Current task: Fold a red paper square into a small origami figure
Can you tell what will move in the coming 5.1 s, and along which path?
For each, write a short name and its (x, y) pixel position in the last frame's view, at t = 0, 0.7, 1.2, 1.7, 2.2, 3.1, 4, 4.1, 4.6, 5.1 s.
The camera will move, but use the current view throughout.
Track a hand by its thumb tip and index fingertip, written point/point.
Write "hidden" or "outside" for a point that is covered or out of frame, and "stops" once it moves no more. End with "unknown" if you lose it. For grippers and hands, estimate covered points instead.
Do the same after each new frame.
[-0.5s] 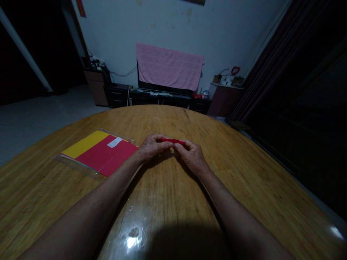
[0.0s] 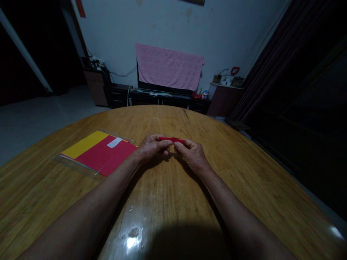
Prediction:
folded red origami paper: (173, 140) (177, 142) (177, 144) (173, 144) (176, 145) (175, 146) (175, 146) stops
left hand: (174, 143)/(171, 145) (174, 145)/(175, 142) (176, 146)/(178, 144) (175, 145)/(176, 147) (176, 145)/(177, 147) (176, 148)/(176, 148) (176, 150)/(177, 148) stops
right hand: (174, 142)/(174, 146) (177, 142)/(176, 140) (180, 140)/(175, 141) (176, 140)/(173, 142) (178, 140)/(177, 140) (177, 145)/(174, 145) stops

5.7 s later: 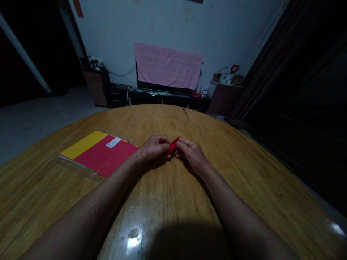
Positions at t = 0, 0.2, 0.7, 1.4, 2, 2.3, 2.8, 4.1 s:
left hand: (173, 149)/(174, 145) (173, 150)/(174, 146) (175, 145)/(174, 147) (176, 143)/(174, 147) (177, 143)/(173, 150) (175, 143)/(174, 149) (176, 142)/(174, 150) (175, 145)/(172, 150)

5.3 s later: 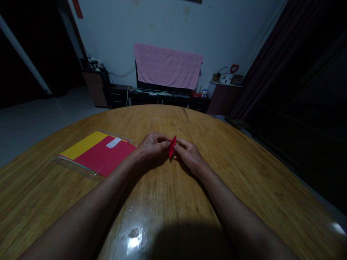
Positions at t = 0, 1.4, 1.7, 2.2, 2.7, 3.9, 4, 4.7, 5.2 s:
left hand: (175, 144)/(175, 145) (172, 147)/(175, 143) (171, 147)/(175, 144) (175, 148)/(174, 144) (174, 147)/(175, 144) (175, 150)/(178, 148) (175, 150)/(177, 149) (174, 145)/(170, 149) (167, 139)/(166, 146)
right hand: (172, 145)/(168, 141) (172, 148)/(168, 149) (170, 151)/(168, 147) (168, 153)/(168, 147) (170, 151)/(167, 147) (173, 146)/(170, 148) (174, 146)/(170, 149) (172, 153)/(171, 154) (172, 145)/(173, 150)

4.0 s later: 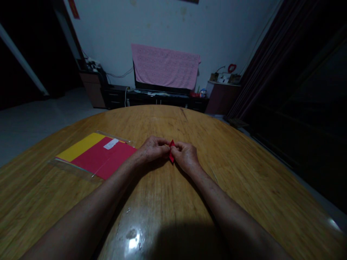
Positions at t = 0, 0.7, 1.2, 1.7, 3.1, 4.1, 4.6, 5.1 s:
folded red origami paper: (171, 152) (171, 154) (168, 147) (168, 145) (174, 143) (174, 145) (173, 146) (174, 140)
left hand: (173, 151)/(175, 149) (172, 145)/(168, 150) (165, 139)/(163, 146) (167, 138)/(163, 146) (171, 145)/(174, 144) (171, 144)/(172, 143) (172, 146)/(174, 132) (173, 140)/(170, 134)
right hand: (171, 146)/(168, 149) (170, 153)/(169, 155) (170, 146)/(171, 151) (170, 146)/(171, 149) (175, 143)/(171, 142) (174, 146)/(169, 146) (174, 146)/(170, 145) (174, 141)/(173, 141)

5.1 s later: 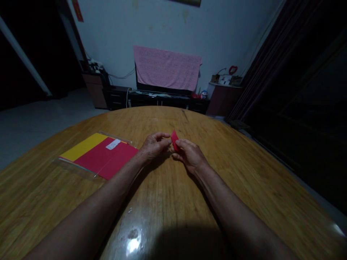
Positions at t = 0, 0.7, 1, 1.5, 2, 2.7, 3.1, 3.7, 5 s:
folded red origami paper: (175, 141) (173, 146) (169, 144) (169, 145) (173, 140) stops
left hand: (175, 141)/(171, 135) (172, 146)/(175, 139) (170, 142)/(168, 143) (171, 142)/(169, 144) (174, 138)/(168, 135) (177, 137)/(171, 138) (177, 138)/(173, 137) (176, 139)/(174, 138) (174, 142)/(175, 135)
right hand: (176, 142)/(175, 142) (173, 145)/(171, 147) (171, 142)/(169, 145) (172, 142)/(168, 143) (175, 138)/(174, 140) stops

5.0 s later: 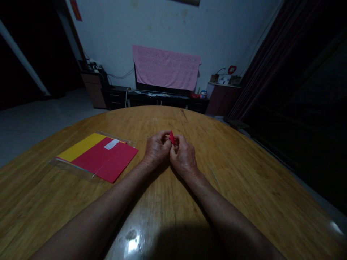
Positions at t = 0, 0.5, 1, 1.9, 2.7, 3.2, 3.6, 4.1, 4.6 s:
folded red origami paper: (172, 139) (173, 138) (174, 138) (172, 140) (173, 142) (172, 146) (171, 146) stops
left hand: (173, 141)/(174, 135) (173, 140)/(175, 134) (173, 140)/(173, 131) (170, 143)/(170, 130) (173, 138)/(174, 137) (174, 143)/(171, 141) (172, 142)/(168, 144) (171, 148)/(168, 148) (171, 146)/(167, 147)

